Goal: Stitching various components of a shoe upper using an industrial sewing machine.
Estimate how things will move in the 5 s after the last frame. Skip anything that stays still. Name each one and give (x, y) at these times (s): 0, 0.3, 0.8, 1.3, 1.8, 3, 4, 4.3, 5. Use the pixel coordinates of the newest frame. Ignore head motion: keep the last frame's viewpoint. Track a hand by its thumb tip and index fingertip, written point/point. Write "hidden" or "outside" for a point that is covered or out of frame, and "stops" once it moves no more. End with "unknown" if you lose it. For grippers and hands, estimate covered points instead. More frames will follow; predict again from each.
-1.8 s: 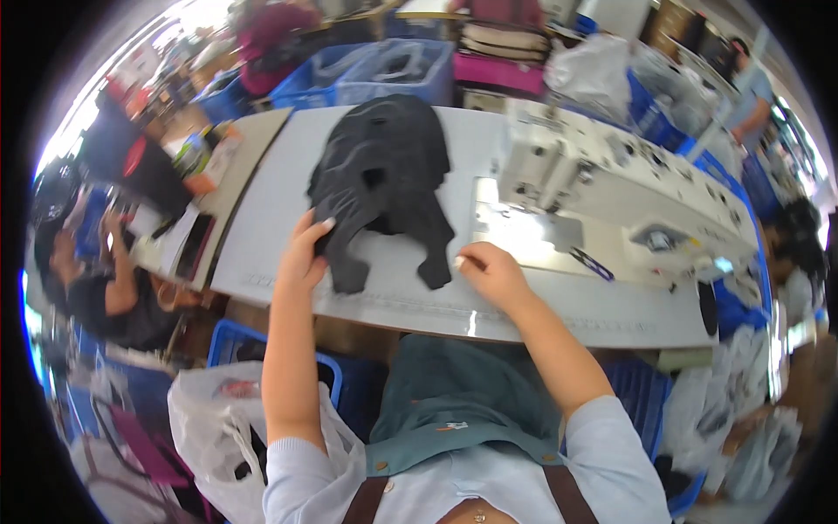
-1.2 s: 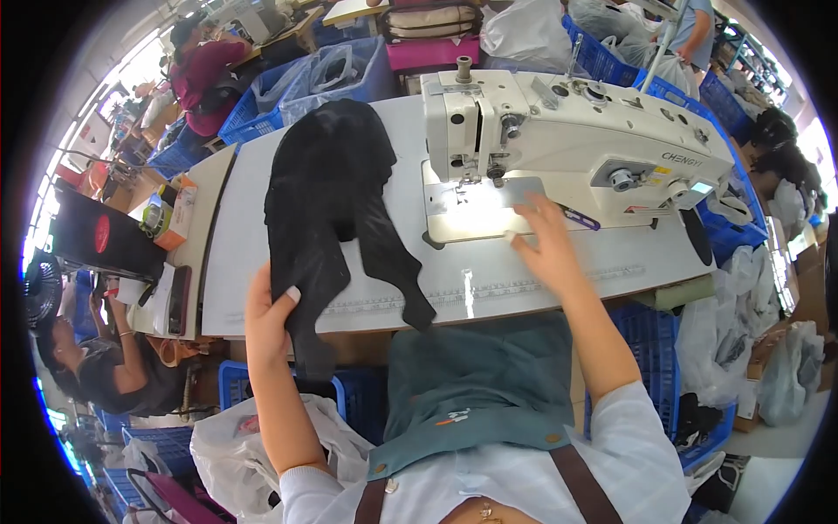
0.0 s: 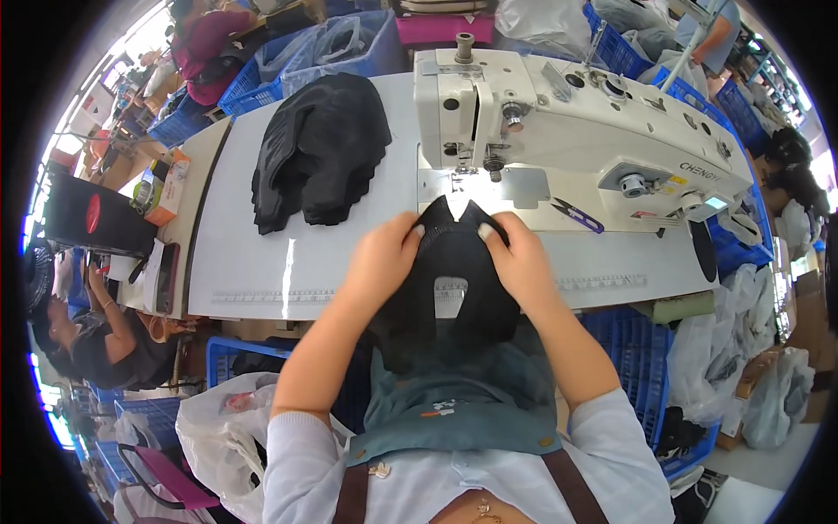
black shoe upper piece: (452, 255) (454, 241) (457, 242) (455, 237) (461, 238) (462, 227) stops
left hand: (415, 229)/(412, 219) (430, 212)/(424, 208) (440, 205)/(432, 203) (435, 215)/(428, 214) (443, 210)/(432, 210) (441, 191)/(437, 185) (441, 188)/(440, 180) stops
right hand: (487, 228)/(490, 222) (477, 209)/(484, 211) (475, 205)/(482, 211) (471, 213)/(478, 214) (471, 214)/(482, 206) (471, 205)/(490, 210) (473, 207)/(493, 203) stops

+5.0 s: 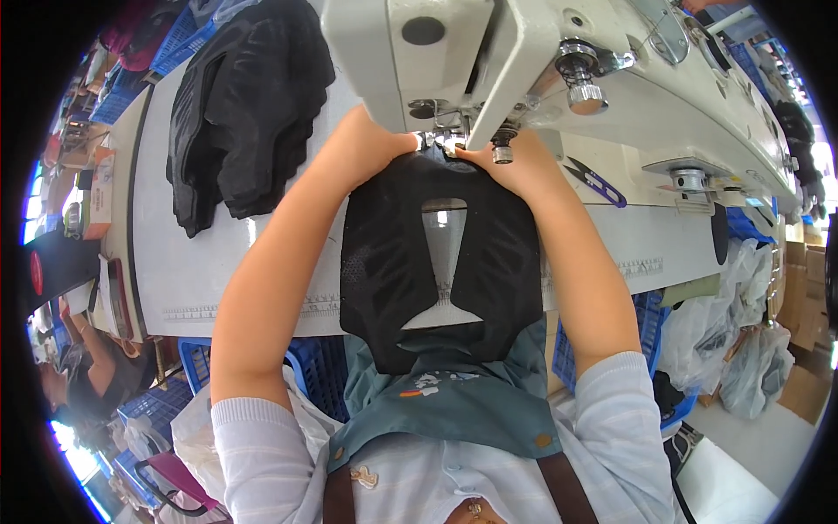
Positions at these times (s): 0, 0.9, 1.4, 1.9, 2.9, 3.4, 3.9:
right hand: (453, 157)/(482, 148) (451, 162)/(472, 156) (451, 159)/(471, 151) (455, 152)/(472, 143) (469, 153)/(482, 158) (473, 157)/(479, 160) (465, 158)/(481, 156)

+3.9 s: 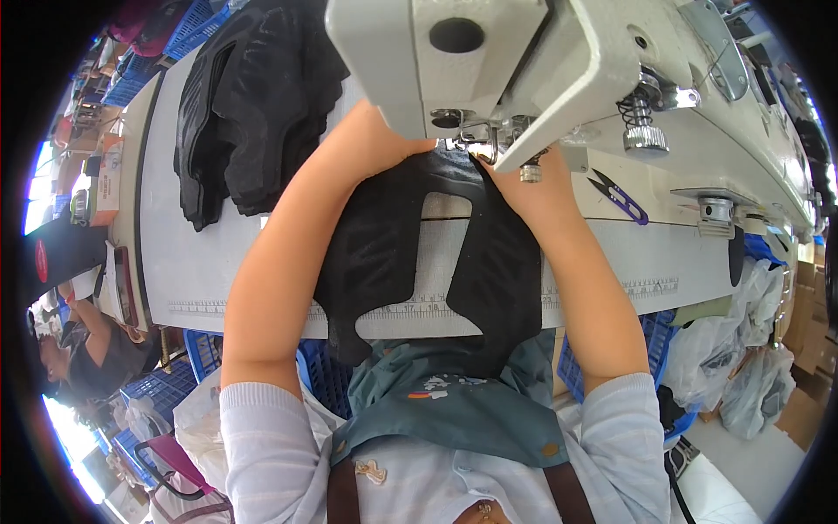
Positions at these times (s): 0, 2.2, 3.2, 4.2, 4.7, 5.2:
black shoe upper piece: (449, 179) (445, 262) (420, 356) (403, 369) (406, 386) (415, 410)
purple thread snips: (619, 198) (619, 198) (619, 198) (619, 198) (610, 203) (575, 233)
left hand: (428, 138)/(429, 114) (422, 229)/(411, 203) (383, 336)/(372, 335) (360, 363)/(347, 359) (354, 376)/(342, 378) (360, 395)/(354, 410)
right hand: (485, 162)/(501, 160) (479, 232)/(487, 204) (465, 335)/(465, 341) (447, 365)/(451, 365) (616, 215)/(621, 202) (567, 253)/(570, 238)

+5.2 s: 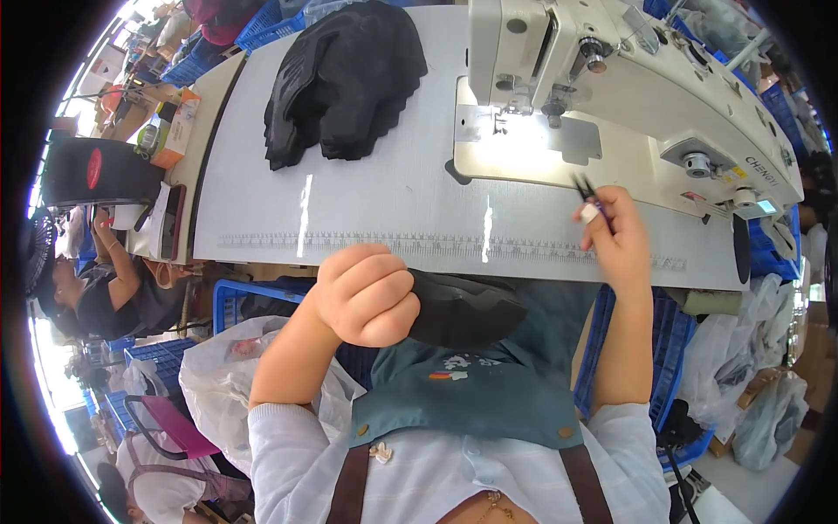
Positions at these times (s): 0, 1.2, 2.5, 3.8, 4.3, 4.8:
black shoe upper piece: (458, 309) (454, 317) (456, 313) (447, 311) stops
purple thread snips: (592, 203) (505, 295) (517, 283) (518, 279) (490, 290) (490, 286)
right hand: (586, 215)/(588, 205) (509, 313)/(496, 281) (511, 300)/(501, 274) (513, 297)/(505, 265) (492, 304)/(482, 278) (493, 302)/(481, 278)

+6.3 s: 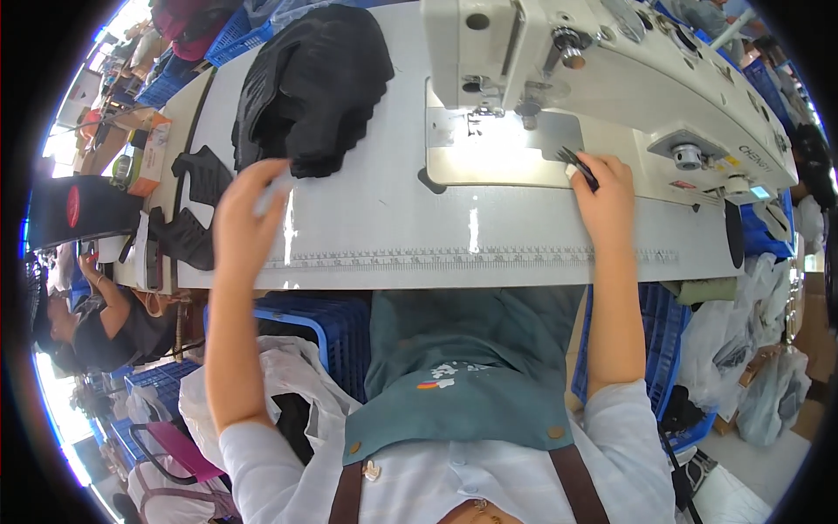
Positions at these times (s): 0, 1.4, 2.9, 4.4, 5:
left hand: (287, 190)/(282, 165) (452, 99)/(451, 87) (523, 69)/(518, 31) (512, 65)/(518, 37) (506, 70)/(490, 71)

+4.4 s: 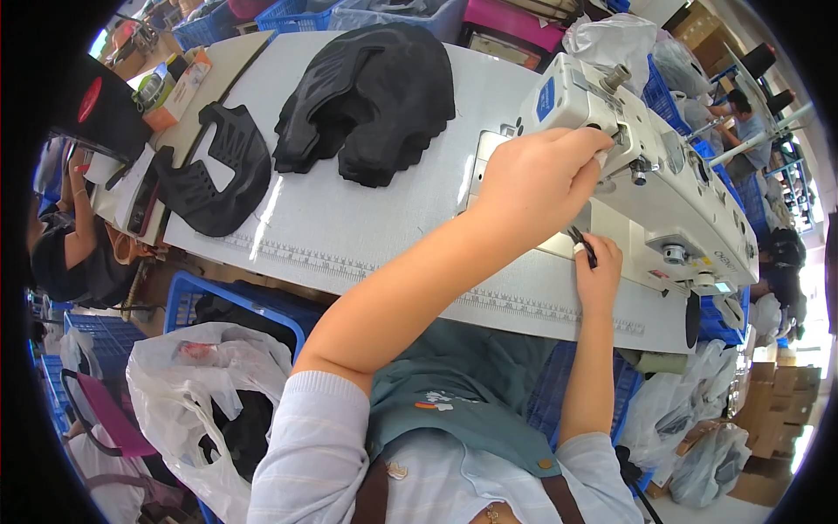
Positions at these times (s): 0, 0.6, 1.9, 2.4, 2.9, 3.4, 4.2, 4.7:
left hand: (594, 164)/(604, 145) (580, 161)/(567, 157) (573, 189)/(547, 205) (480, 284)/(454, 293) (471, 292)/(456, 295) (493, 194)/(489, 185) (523, 157)/(512, 150) (501, 183)/(501, 187)
right hand: (583, 252)/(586, 237) (582, 252)/(586, 236) (581, 252)/(586, 237) (547, 202)/(518, 210) (531, 182)/(513, 195) (515, 200)/(515, 219) (504, 202)/(502, 229) (506, 232)/(504, 228)

